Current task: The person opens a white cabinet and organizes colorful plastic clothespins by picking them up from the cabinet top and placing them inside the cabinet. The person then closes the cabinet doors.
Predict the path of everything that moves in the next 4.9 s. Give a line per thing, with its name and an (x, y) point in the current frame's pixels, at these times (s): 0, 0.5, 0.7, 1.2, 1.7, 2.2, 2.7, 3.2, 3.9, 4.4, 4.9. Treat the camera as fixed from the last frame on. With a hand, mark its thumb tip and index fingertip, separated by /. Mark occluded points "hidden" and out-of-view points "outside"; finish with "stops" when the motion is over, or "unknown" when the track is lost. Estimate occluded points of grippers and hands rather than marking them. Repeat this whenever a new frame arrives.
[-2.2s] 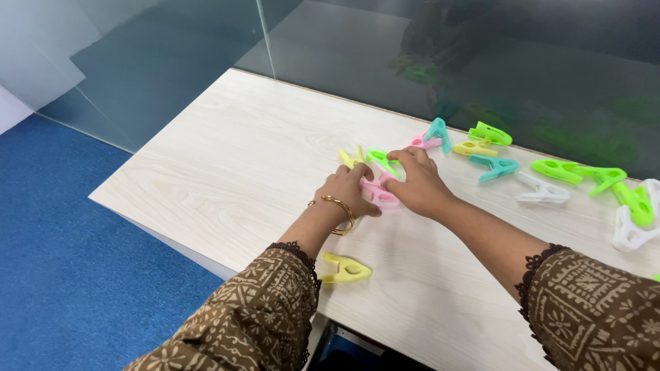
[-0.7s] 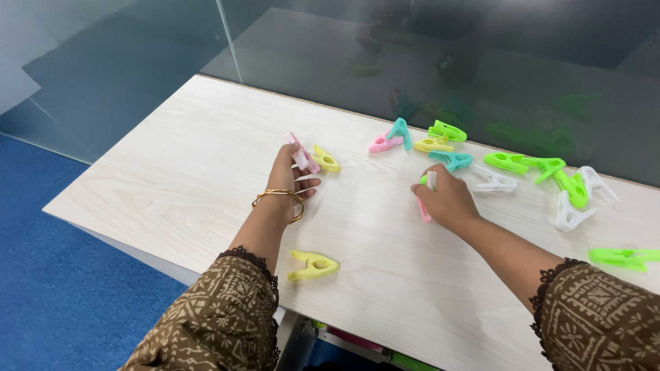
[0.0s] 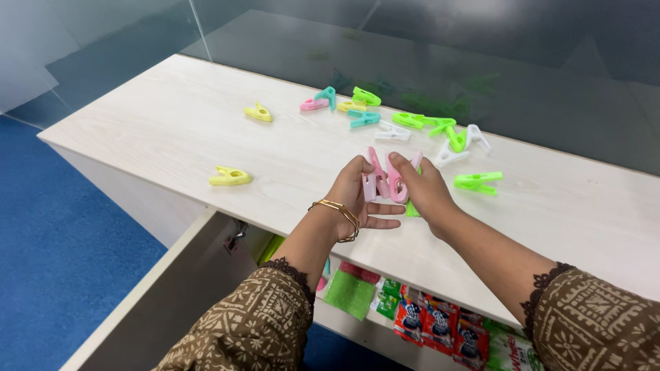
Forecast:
pale pink clothespin: (370, 183) (342, 267) (298, 287) outside outside outside outside (277, 326) (284, 287) (276, 279) (298, 253)
pink clothespin: (394, 180) (370, 253) (317, 268) outside outside outside (266, 367) (287, 312) (289, 275) (280, 266) (303, 242)
green clothespin: (414, 204) (405, 307) (352, 326) outside outside outside outside (295, 323) (292, 291) (280, 291) (301, 270)
pink scrub brush: hidden (313, 281) (313, 281) (313, 281) (313, 281) (313, 281) (313, 281) (313, 281) (315, 272) (308, 277) (311, 297)
left hand: (374, 166)/(395, 180) (375, 255)/(369, 255) (318, 268)/(319, 267) outside outside outside (263, 370)/(273, 365) (287, 313)/(290, 311) (287, 277)/(293, 271) (278, 269)/(283, 265) (302, 244)/(307, 241)
right hand: (394, 155)/(396, 165) (378, 219)/(380, 240) (354, 251)/(364, 246) outside outside outside outside/(289, 358) (310, 304)/(307, 300) (308, 285)/(310, 274) (309, 280)/(315, 272) (323, 249)/(318, 247)

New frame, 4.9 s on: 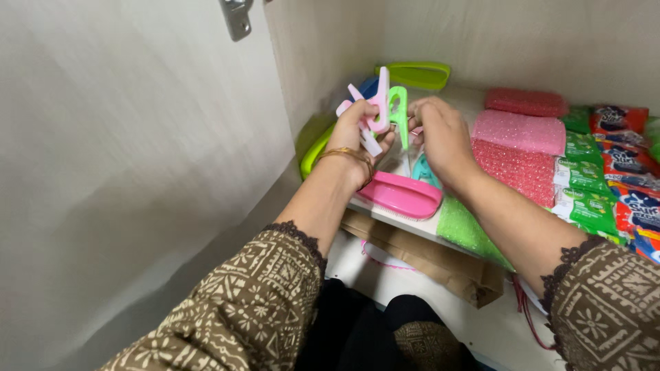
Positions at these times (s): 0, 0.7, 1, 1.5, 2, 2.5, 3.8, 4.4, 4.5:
pale pink clothespin: (362, 130) (396, 86) (401, 88) (400, 82) (414, 85) (407, 96) hidden hidden hidden
pink clothespin: (375, 104) (412, 95) (413, 100) (422, 103) (419, 109) (423, 104) (424, 117) (425, 110) (425, 110)
green clothespin: (398, 114) (459, 92) (449, 110) stops
left hand: (374, 106)/(381, 105) (411, 100)/(404, 92) (417, 101)/(409, 100) (416, 87)/(406, 96) (414, 86)/(403, 80) (407, 97)/(394, 90) (416, 107)/(421, 109) (421, 108)/(428, 108) (427, 108)/(431, 104)
right hand: (421, 108)/(407, 112) (452, 102)/(458, 105) (448, 117)/(455, 116) (439, 113)/(430, 104) (432, 125)/(421, 99) (429, 102)/(433, 89) (436, 98)/(428, 92) (455, 121)/(454, 121) (455, 126)/(455, 124)

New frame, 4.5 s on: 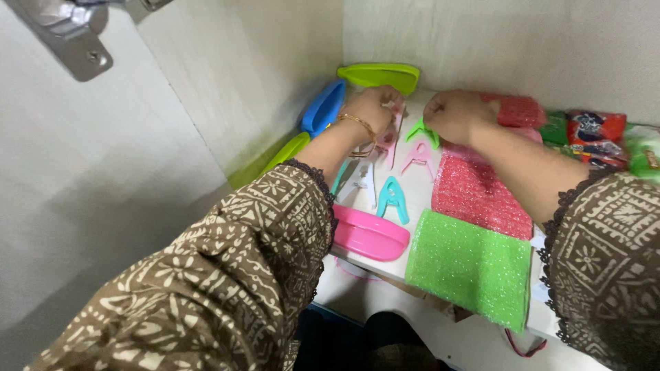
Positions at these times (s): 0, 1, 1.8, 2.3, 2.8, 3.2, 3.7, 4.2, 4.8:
left hand: (397, 108)/(402, 101) (376, 158)/(375, 141) (332, 115)/(327, 110) unknown
right hand: (430, 124)/(430, 122) (424, 162)/(424, 154) (419, 176)/(404, 168) unknown

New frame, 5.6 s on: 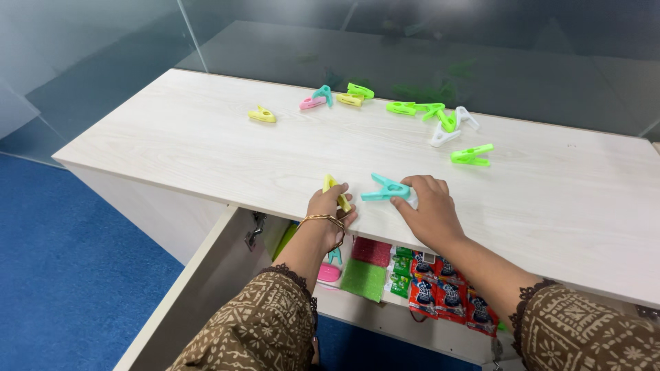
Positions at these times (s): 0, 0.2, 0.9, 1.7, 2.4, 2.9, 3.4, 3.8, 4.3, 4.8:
yellow clothespin: (336, 193) (344, 201) (324, 210) (294, 254) (249, 369) outside outside outside (287, 369) (288, 352)
teal clothespin: (387, 189) (378, 197) (366, 209) (323, 235) (272, 345) outside outside outside (293, 359) (292, 345)
white clothespin: (411, 198) (401, 199) (389, 187) (354, 225) outside stops
left hand: (345, 184)/(341, 189) (353, 185)/(348, 197) (334, 189)/(332, 201) (304, 238)/(302, 232) (259, 348)/(260, 343) outside outside outside (297, 368)/(295, 364) (297, 354)/(295, 349)
right hand: (394, 200)/(403, 185) (385, 209)/(395, 193) (381, 207)/(377, 192) (349, 236)/(344, 227) (338, 343)/(337, 345) outside outside outside (331, 362)/(332, 360) (321, 359)/(323, 356)

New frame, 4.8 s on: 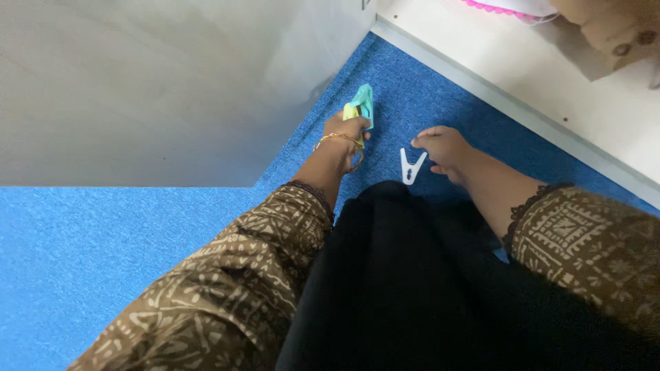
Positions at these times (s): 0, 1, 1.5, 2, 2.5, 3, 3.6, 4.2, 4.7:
yellow clothespin: (352, 114) (350, 113) (398, 22) outside outside outside outside outside outside
teal clothespin: (363, 103) (360, 100) outside outside outside outside outside outside outside
white clothespin: (411, 167) (436, 127) (452, 49) outside outside outside outside hidden hidden
left hand: (369, 123)/(365, 115) (368, 118)/(365, 114) (419, 6)/outside outside outside outside outside outside outside
right hand: (413, 142)/(414, 141) (405, 137)/(422, 124) (443, 58)/(447, 38) outside unknown

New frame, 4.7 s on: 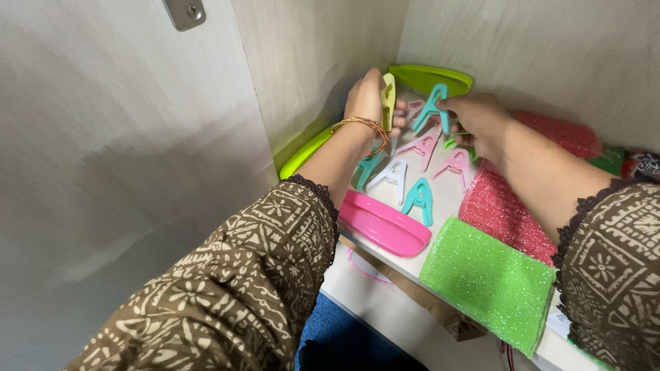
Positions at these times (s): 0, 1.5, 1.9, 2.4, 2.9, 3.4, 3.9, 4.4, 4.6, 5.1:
yellow clothespin: (388, 100) (452, 140) (452, 140) (452, 140) (452, 140) (452, 140) hidden hidden hidden hidden
teal clothespin: (433, 108) (423, 121) (423, 121) (423, 121) (423, 121) (423, 121) hidden hidden hidden hidden
left hand: (380, 75)/(396, 87) (418, 101)/(417, 98) (418, 102)/(418, 95) (462, 196)/(464, 187) (458, 264)/(458, 255) (550, 294)/(519, 267) unknown
right hand: (438, 104)/(441, 111) (460, 121)/(465, 130) (498, 128)/(496, 140) (504, 207)/(501, 215) (506, 260)/(497, 259) outside/(646, 305) unknown

